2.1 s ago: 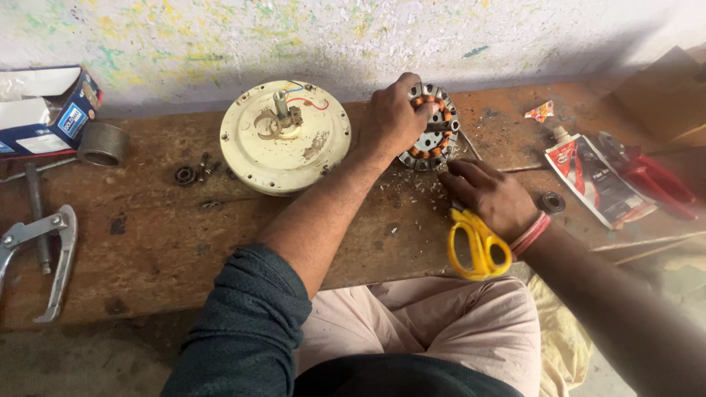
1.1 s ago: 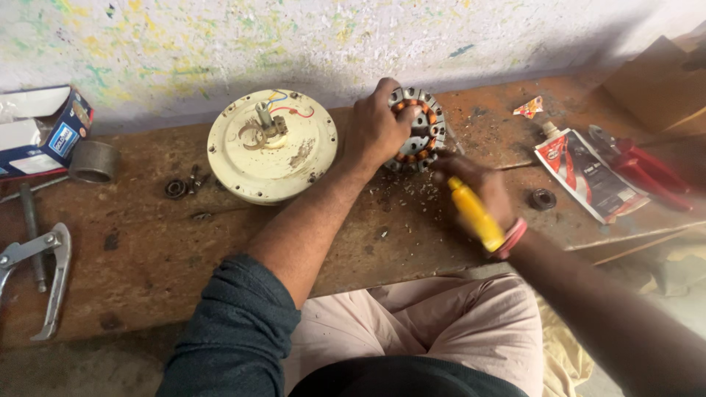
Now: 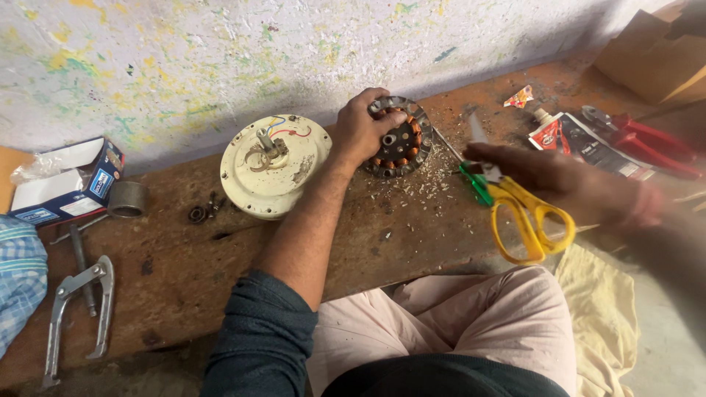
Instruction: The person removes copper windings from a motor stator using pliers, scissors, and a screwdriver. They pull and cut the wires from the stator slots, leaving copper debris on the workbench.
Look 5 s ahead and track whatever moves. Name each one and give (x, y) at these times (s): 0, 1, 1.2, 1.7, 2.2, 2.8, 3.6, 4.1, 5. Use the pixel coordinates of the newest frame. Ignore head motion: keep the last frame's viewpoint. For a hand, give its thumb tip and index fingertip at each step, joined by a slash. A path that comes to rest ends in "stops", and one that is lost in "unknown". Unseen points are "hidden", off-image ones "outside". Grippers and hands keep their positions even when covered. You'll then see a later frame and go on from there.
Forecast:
motor stator with copper windings: (395, 137) (400, 136) (401, 136) (400, 137) (399, 135) (407, 136) (411, 139) (423, 140) (422, 137)
yellow-handled scissors: (510, 196) (528, 122) (521, 119) (518, 111) (485, 180) (542, 92) (562, 130) (565, 95) (556, 97)
left hand: (404, 119)/(387, 96) (400, 104)/(384, 113) (402, 105)/(386, 111) (406, 105)/(386, 114) (403, 104)/(378, 116) (412, 110)/(391, 111) (423, 127)/(403, 115) (433, 138)/(419, 124) (432, 136)/(421, 124)
right hand: (509, 196)/(477, 146) (464, 131)/(468, 123) (451, 128)/(459, 125) (446, 126)/(458, 124) (432, 128)/(437, 124) (460, 112)/(472, 122) (476, 133)/(480, 134) (477, 127)/(498, 130) (465, 132)/(487, 130)

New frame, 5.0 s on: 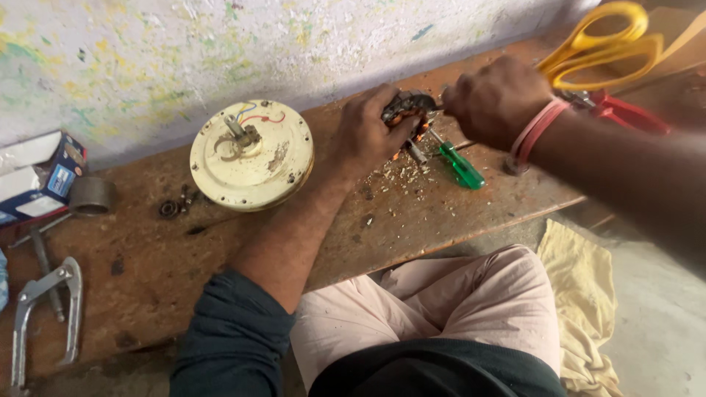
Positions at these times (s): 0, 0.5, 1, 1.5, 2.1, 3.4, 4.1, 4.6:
motor stator with copper windings: (408, 119) (404, 121) (401, 121) (397, 122) (395, 124) (370, 128) stops
yellow-handled scissors: (546, 71) (558, 118) (546, 113) (538, 112) (544, 116) (529, 126) stops
green-handled screwdriver: (448, 150) (448, 150) (448, 150) (448, 150) (448, 150) (448, 128) (444, 106) (437, 104)
left hand: (418, 117)/(406, 105) (411, 118)/(400, 94) (410, 117)/(400, 101) (408, 120)/(398, 100) (396, 119)/(388, 98) (371, 85)/(364, 89) (372, 83)/(362, 97) (374, 83)/(362, 97)
right hand: (453, 112)/(475, 109) (455, 116)/(466, 117) (465, 118)/(464, 113) (454, 116)/(456, 115) (462, 122)/(478, 126) (453, 138)/(455, 130) (448, 119)/(449, 105) (456, 113)/(454, 105)

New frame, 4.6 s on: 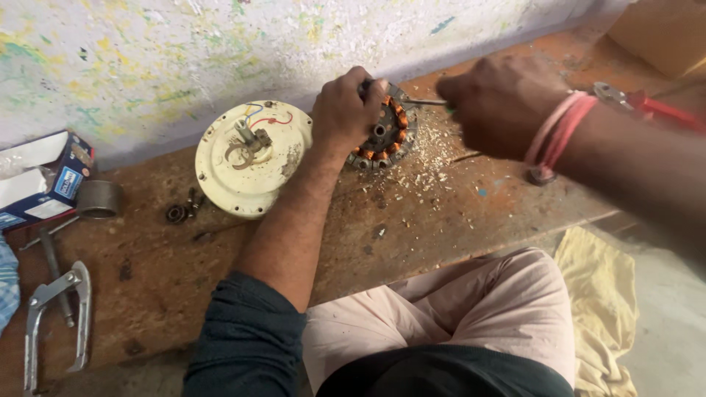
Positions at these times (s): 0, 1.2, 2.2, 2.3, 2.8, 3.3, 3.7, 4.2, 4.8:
motor stator with copper windings: (381, 126) (384, 127) (389, 128) (390, 127) (397, 125) (399, 126) (397, 129) (396, 123) (399, 114)
yellow-handled scissors: (553, 138) (553, 138) (553, 138) (553, 138) (536, 121) (538, 124) (531, 17) (525, 37) (496, 64)
green-handled screwdriver: (450, 105) (455, 141) (480, 160) (490, 167) stops
left hand: (383, 81)/(371, 94) (386, 83)/(371, 92) (398, 93)/(381, 92) (399, 93)/(382, 90) (400, 109)/(401, 93) (403, 112)/(398, 94) (398, 109)/(391, 92) (399, 100)/(382, 83) (405, 98)/(390, 76)
right hand: (471, 115)/(469, 106) (451, 142)/(455, 140) (488, 173)/(492, 161) (490, 176)/(497, 168) (514, 128)/(501, 115) (579, 63)/(550, 49) (490, 52)/(495, 58) (471, 69)/(482, 61) (444, 94)/(449, 88)

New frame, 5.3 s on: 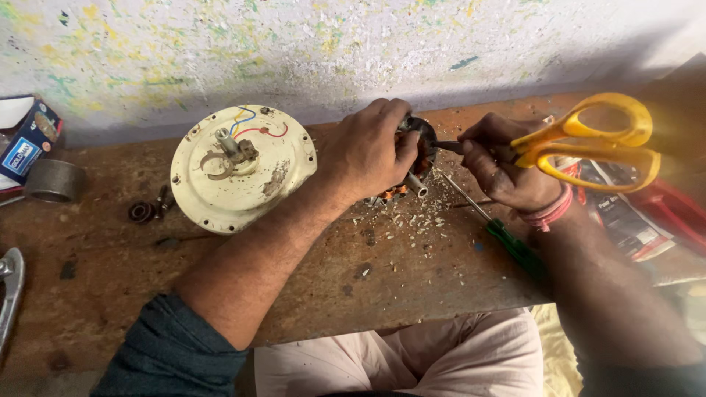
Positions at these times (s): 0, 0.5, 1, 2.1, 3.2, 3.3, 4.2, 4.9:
motor stator with copper windings: (408, 157) (404, 161) (406, 160) (406, 163) (415, 167) (414, 166) (414, 162) (365, 170)
yellow-handled scissors: (535, 148) (543, 139) (559, 124) (568, 118) (502, 101) (485, 116) (474, 139) (474, 139)
red-handled cutting pliers: (667, 207) (667, 207) (667, 207) (667, 207) (667, 207) (667, 207) (678, 206) (537, 149)
left hand: (416, 140)/(405, 118) (412, 134)/(401, 110) (413, 136)/(403, 111) (411, 134)/(406, 107) (406, 144)/(417, 119) (408, 145)/(419, 127) (422, 135)/(412, 117) (474, 210)/(455, 161)
right hand: (471, 143)/(470, 144) (479, 133)/(470, 142) (494, 124)/(486, 132) (498, 117)/(490, 122) (489, 134)/(505, 112) (481, 136)/(499, 114) (645, 200)/(657, 181) (537, 166)/(533, 154)

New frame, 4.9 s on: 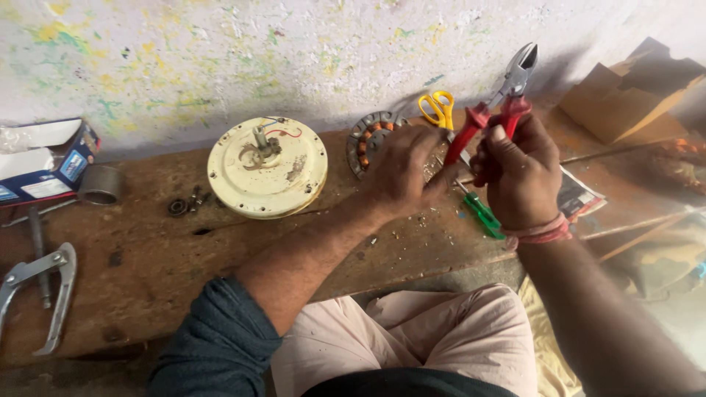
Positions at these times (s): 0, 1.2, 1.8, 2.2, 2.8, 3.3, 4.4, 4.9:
motor stator with copper windings: (377, 143) (393, 148) (418, 153) (432, 161) (431, 163) (428, 164) (426, 161) (417, 160)
red-handled cutting pliers: (496, 114) (532, 129) (504, 160) (509, 163) (495, 161) (497, 171) (500, 163) (487, 159)
left hand: (459, 163)/(442, 131) (388, 117)/(368, 105) (419, 134)/(420, 125) (438, 151)/(444, 138) (436, 151)/(445, 137) (451, 162)/(450, 155) (445, 154)/(444, 144) (437, 147)/(440, 138)
right hand: (498, 129)/(495, 122) (537, 136)/(519, 119) (508, 189)/(505, 168) (519, 192)/(514, 167) (508, 187)/(505, 162) (531, 187)/(506, 159) (498, 191)/(495, 165) (501, 174)/(489, 155)

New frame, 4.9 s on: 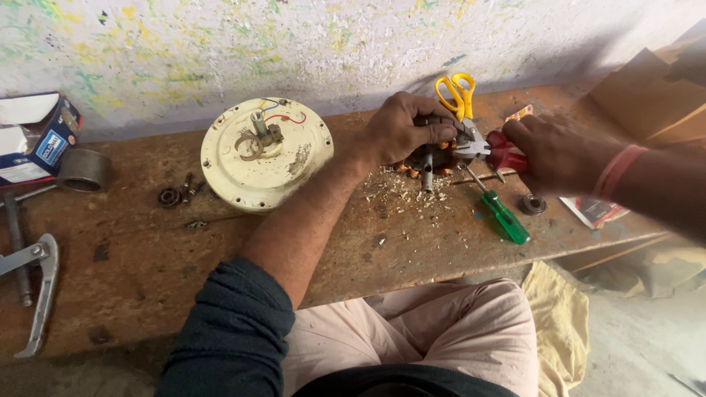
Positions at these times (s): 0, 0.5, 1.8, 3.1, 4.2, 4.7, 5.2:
motor stator with copper windings: (429, 150) (424, 143) (421, 139) (439, 137) (436, 144) stops
red-handled cutting pliers: (505, 152) (504, 133) (568, 144) stops
left hand: (452, 136)/(455, 127) (445, 124)/(447, 117) (423, 114)/(426, 107) (426, 114)/(417, 124) (440, 129)/(422, 136) (429, 133)/(420, 141) (437, 121)/(424, 135)
right hand: (517, 168)/(505, 147) (514, 139)/(509, 92) (488, 105)/(462, 91) (443, 97)/(412, 88) (443, 102)/(416, 93) stops

